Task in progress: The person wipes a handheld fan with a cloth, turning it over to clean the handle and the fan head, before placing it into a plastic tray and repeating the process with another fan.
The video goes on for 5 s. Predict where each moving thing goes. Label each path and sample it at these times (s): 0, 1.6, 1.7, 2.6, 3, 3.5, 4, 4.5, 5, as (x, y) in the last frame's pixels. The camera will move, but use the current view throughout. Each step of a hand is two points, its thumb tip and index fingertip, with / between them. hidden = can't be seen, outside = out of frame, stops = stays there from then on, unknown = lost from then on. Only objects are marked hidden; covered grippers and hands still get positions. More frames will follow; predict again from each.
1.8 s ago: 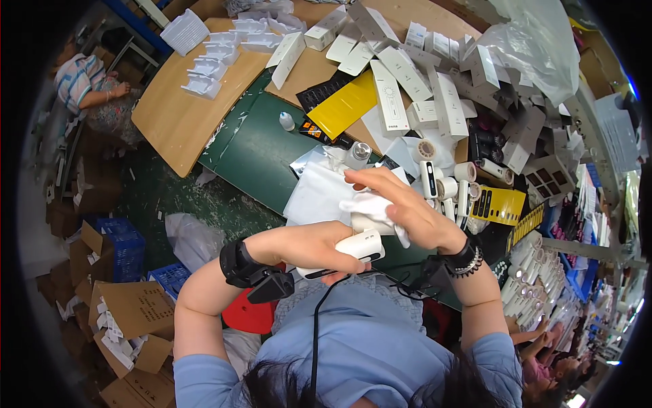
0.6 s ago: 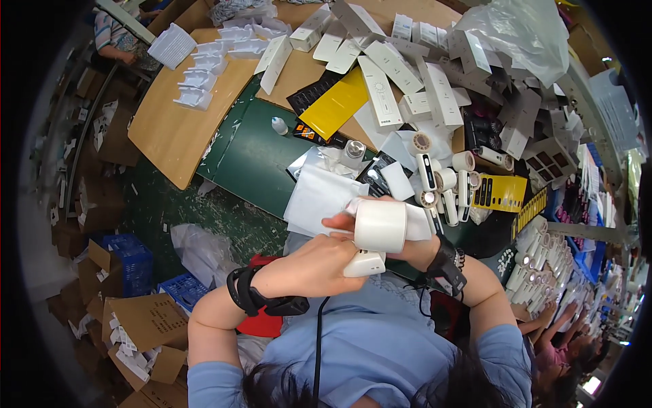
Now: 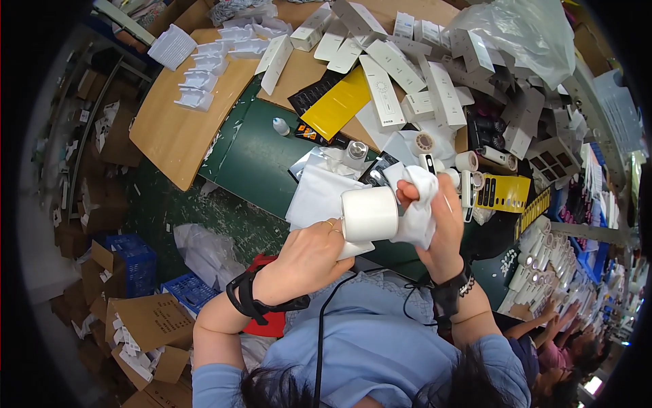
white handheld fan: (365, 224) (356, 229) (356, 229) (353, 225) (349, 219) (359, 205) (364, 209) (365, 207) (362, 211)
white wiping cloth: (418, 207) (381, 177) (381, 177) hidden hidden (424, 206) (429, 217) (444, 230) (435, 187)
white sponge block: (395, 174) (395, 174) (395, 174) (395, 174) (406, 174) (431, 183) (428, 202) (444, 222) (428, 180)
left hand: (348, 258)/(341, 234) (380, 249)/(377, 203) (378, 248)/(376, 201) (373, 235)/(372, 213) (365, 236)/(361, 207) (375, 230)/(372, 192) (380, 238)/(374, 188) (359, 239)/(381, 191) (390, 247)/(366, 189)
right hand: (430, 189)/(413, 186) (396, 186)/(384, 184) (394, 188)/(383, 185) (409, 180)/(410, 170) (400, 186)/(403, 173) (403, 227)/(392, 198) (402, 237)/(393, 210) (417, 255)/(417, 226) (419, 214)/(401, 179)

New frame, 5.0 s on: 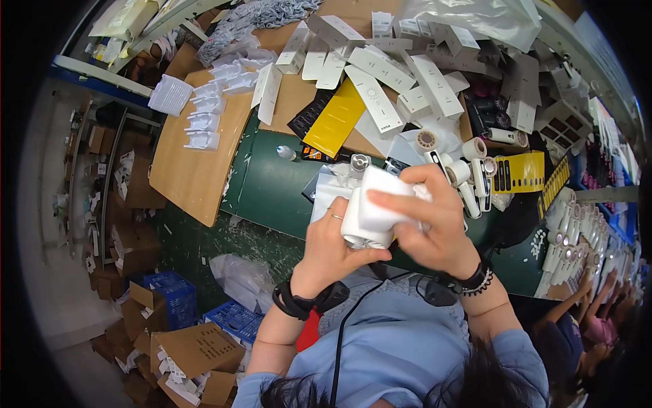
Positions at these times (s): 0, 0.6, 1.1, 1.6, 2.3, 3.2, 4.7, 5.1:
white handheld fan: (360, 226) (360, 219) (359, 220) (358, 221) (361, 212) (374, 213) (348, 213) (332, 208)
white wiping cloth: (421, 193) (425, 237) (413, 210) (396, 214) (425, 180) (400, 193) (348, 236) (371, 246)
white sponge block: (383, 199) (402, 210) (386, 209) (371, 215) (410, 176) stops
left hand: (392, 258)/(362, 204) (373, 239)/(340, 209) (361, 233)/(344, 207) (366, 233)/(347, 211) (375, 229)/(349, 208) (373, 240)/(355, 198) (323, 202)/(354, 194) (310, 188)/(346, 179)
right hand: (411, 222)/(382, 192) (411, 241)/(406, 202) (392, 233)/(376, 206) (388, 232)/(371, 210) (417, 179)/(425, 161) (390, 185)/(370, 177) (359, 259)/(340, 257) (392, 273)/(375, 275)

